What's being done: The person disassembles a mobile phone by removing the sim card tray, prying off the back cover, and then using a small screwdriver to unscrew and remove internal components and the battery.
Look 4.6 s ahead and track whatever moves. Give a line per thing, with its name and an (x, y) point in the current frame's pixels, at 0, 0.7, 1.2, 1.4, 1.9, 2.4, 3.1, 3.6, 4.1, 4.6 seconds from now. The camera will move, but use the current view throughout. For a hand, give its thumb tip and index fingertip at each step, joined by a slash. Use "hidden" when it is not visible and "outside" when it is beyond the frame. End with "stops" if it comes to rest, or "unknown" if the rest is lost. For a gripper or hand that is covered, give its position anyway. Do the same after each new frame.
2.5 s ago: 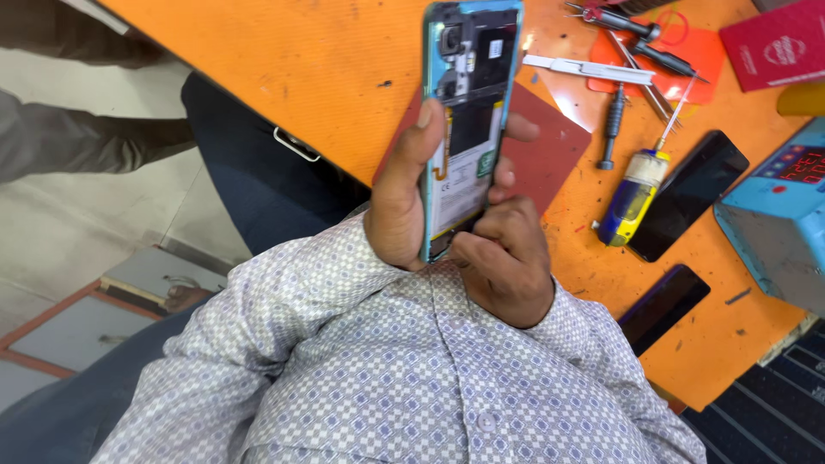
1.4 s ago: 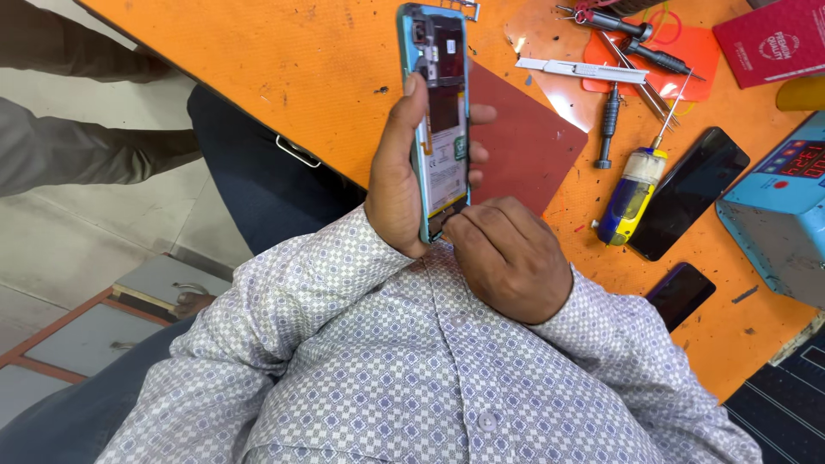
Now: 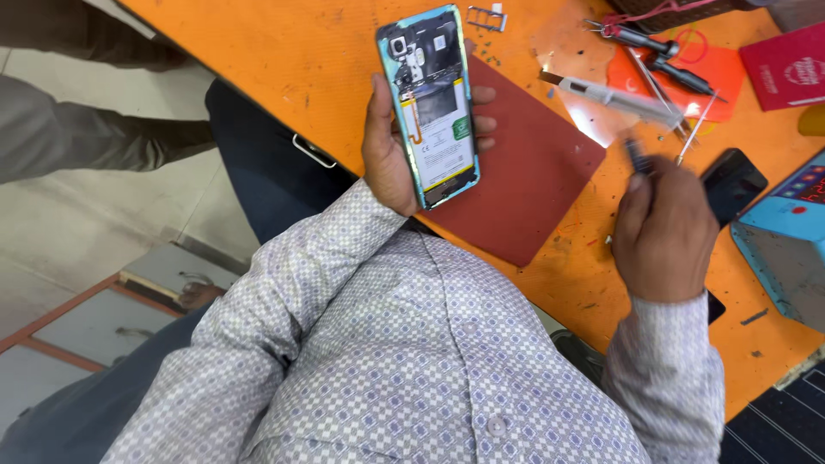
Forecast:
dark gray precision screwdriver: (637, 156) (507, 211) (497, 213) (490, 217) (490, 205) (495, 203) (497, 203) (497, 202) (499, 203) (539, 187)
slim silver utility knife: (611, 99) (491, 138) stops
left hand: (367, 84)/(461, 71) (364, 88)/(459, 75) (362, 89)/(457, 74) (361, 88)/(456, 71) (372, 86)/(464, 89) (363, 85)/(451, 64) stops
right hand: (630, 183)/(638, 179) (497, 215)/(533, 205) (483, 220)/(515, 216) (485, 223)/(509, 224) (489, 214)/(502, 205) (503, 212)/(501, 196) (502, 215)/(507, 187) (507, 210)/(509, 191) (502, 208)/(512, 191) (535, 197)/(558, 189)

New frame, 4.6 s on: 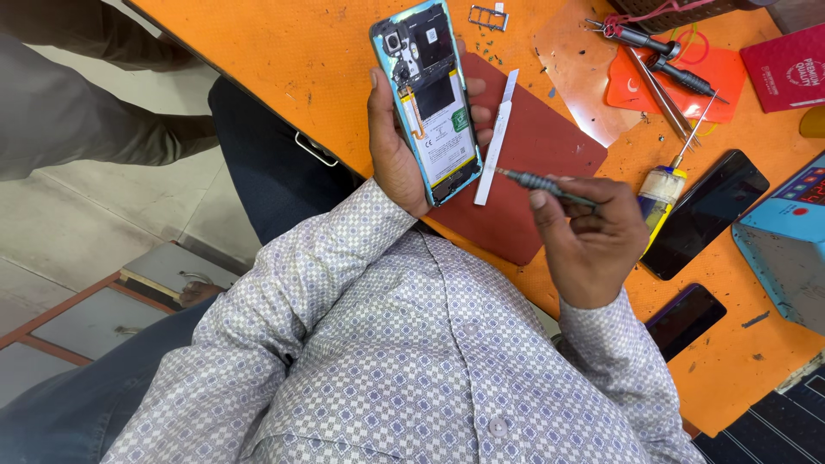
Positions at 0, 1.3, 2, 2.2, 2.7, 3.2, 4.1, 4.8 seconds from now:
teal smartphone with back cover removed: (428, 103) (447, 109) (476, 98) (471, 92) (451, 72) (453, 70) (436, 108) (470, 101)
dark gray precision screwdriver: (547, 187) (640, 112) stops
left hand: (365, 78)/(457, 55) (439, 88)/(460, 52) (512, 153)/(430, 21) (500, 156)/(431, 17) (466, 101)/(447, 20) (455, 79)/(470, 57) (461, 174)/(412, 42) (495, 181)/(439, 32)
right hand: (541, 197)/(564, 189) (518, 205)/(515, 153) (504, 206)/(501, 136) (503, 199)/(496, 133) (491, 179)/(487, 126) (497, 172)/(488, 125) (498, 62)/(505, 49) (508, 116)/(516, 23)

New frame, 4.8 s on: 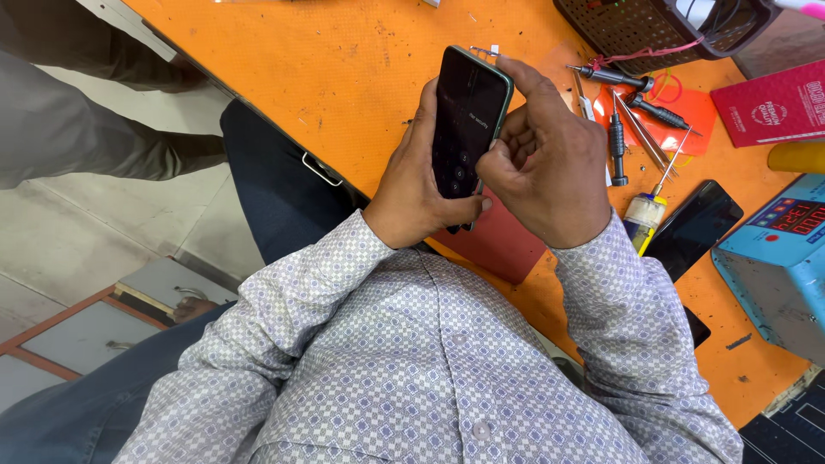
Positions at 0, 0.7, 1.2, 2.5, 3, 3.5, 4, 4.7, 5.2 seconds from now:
teal smartphone with back cover removed: (467, 131) (477, 137) (475, 137) (454, 201) (466, 223) (487, 209) (488, 203) (491, 210) (498, 214)
dark gray precision screwdriver: (616, 142) (616, 142) (616, 142) (620, 135) (601, 212) (584, 221) (523, 223) (523, 225) (532, 224)
left hand: (489, 204)/(438, 70) (491, 212)/(441, 78) (489, 209)/(438, 79) (427, 168)/(499, 183) (479, 209)/(477, 207) (488, 230)/(491, 172) (490, 242)/(496, 171) (494, 195)/(498, 176) (498, 190)/(495, 180)
right hand: (501, 145)/(508, 65) (519, 131)/(514, 78) (512, 149)/(512, 79) (628, 162)/(636, 160) (626, 216)/(624, 209) (576, 227)/(583, 209) (523, 224)/(519, 193) (518, 216)/(522, 192) (517, 216)/(533, 205)

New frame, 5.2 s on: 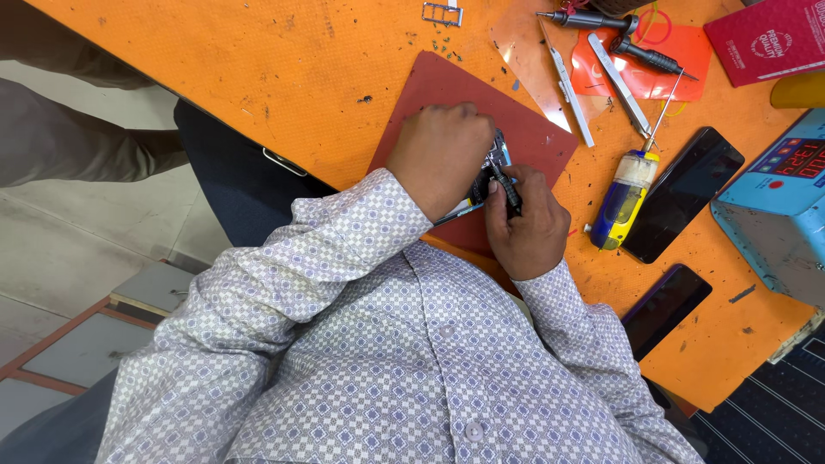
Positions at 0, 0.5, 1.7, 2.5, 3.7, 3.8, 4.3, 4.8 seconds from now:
teal smartphone with back cover removed: (474, 183) (499, 182) (441, 183) (447, 186) (446, 187) (436, 192) (433, 185) (445, 186)
dark gray precision screwdriver: (509, 191) (532, 198) (503, 196) (585, 155) (532, 117) (521, 133) (500, 131) (498, 131)
left hand: (472, 156)/(468, 146) (487, 149)/(481, 149) (468, 123)/(467, 115) (476, 141)/(469, 128) (461, 123)/(450, 124) (456, 120)/(445, 122) (373, 66)/(379, 31) (454, 144)/(464, 132)
right hand: (494, 183)/(509, 170) (521, 188)/(534, 172) (494, 199)/(505, 170) (579, 154)/(611, 138) (502, 143)/(538, 142) (492, 149)/(517, 142) (506, 133)/(508, 123) (507, 133)/(508, 118)

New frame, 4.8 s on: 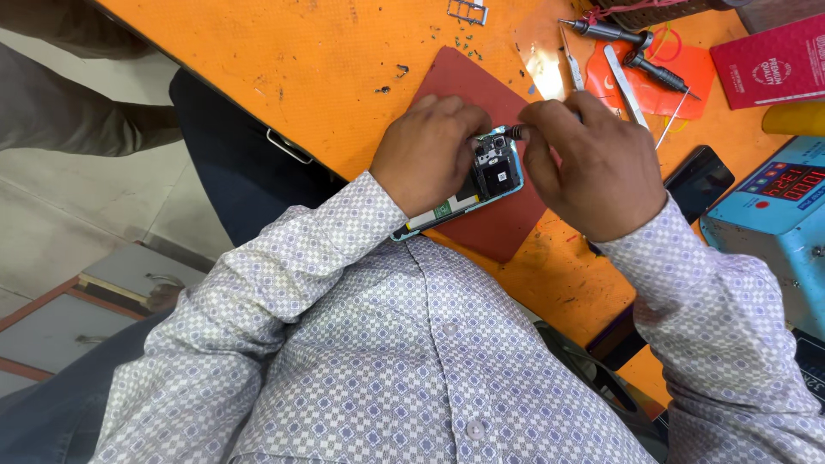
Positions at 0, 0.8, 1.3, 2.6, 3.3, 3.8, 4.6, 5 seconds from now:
teal smartphone with back cover removed: (462, 184) (460, 185) (467, 188) (489, 137) (503, 121) (503, 125) (487, 117) (484, 116)
dark gray precision screwdriver: (521, 133) (529, 130) (567, 117) (600, 119) stops
left hand: (470, 143)/(480, 133) (463, 135)/(478, 128) (480, 144)/(475, 137) (490, 196)/(474, 68) (541, 148)/(486, 43) (543, 154)/(489, 52) (513, 126)/(466, 27) (512, 122)/(462, 25)
right hand: (528, 135)/(530, 121) (529, 140)/(541, 126) (570, 127)/(581, 125) (508, 195)/(523, 183) (530, 178)/(526, 146) (533, 182)/(544, 125) (521, 208)/(519, 155) (519, 211)/(518, 164)

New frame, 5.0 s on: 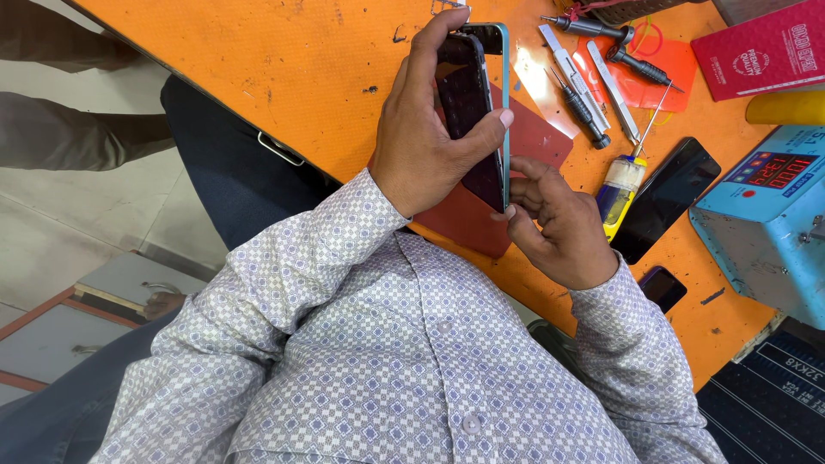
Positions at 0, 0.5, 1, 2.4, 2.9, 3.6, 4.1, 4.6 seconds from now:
teal smartphone with back cover removed: (476, 113) (478, 117) (441, 113) (442, 112) (436, 108) stops
slim silver utility knife: (574, 76) (574, 76) (565, 57) (529, 206) (515, 175) (560, 173) (559, 146) (559, 146)
left hand: (504, 119)/(452, 23) (504, 127)/(454, 30) (456, 100)/(381, 41) (455, 104)/(382, 64) (449, 96)/(378, 62) (432, 96)/(369, 62) (441, 105)/(374, 57) (440, 107)/(376, 56)
right hand: (514, 208)/(511, 161) (514, 213)/(508, 161) (575, 84)/(587, 62) (520, 185)/(526, 175) (514, 180)/(518, 169) (546, 163)/(547, 142) (512, 193)/(501, 144) (512, 191)/(504, 140)

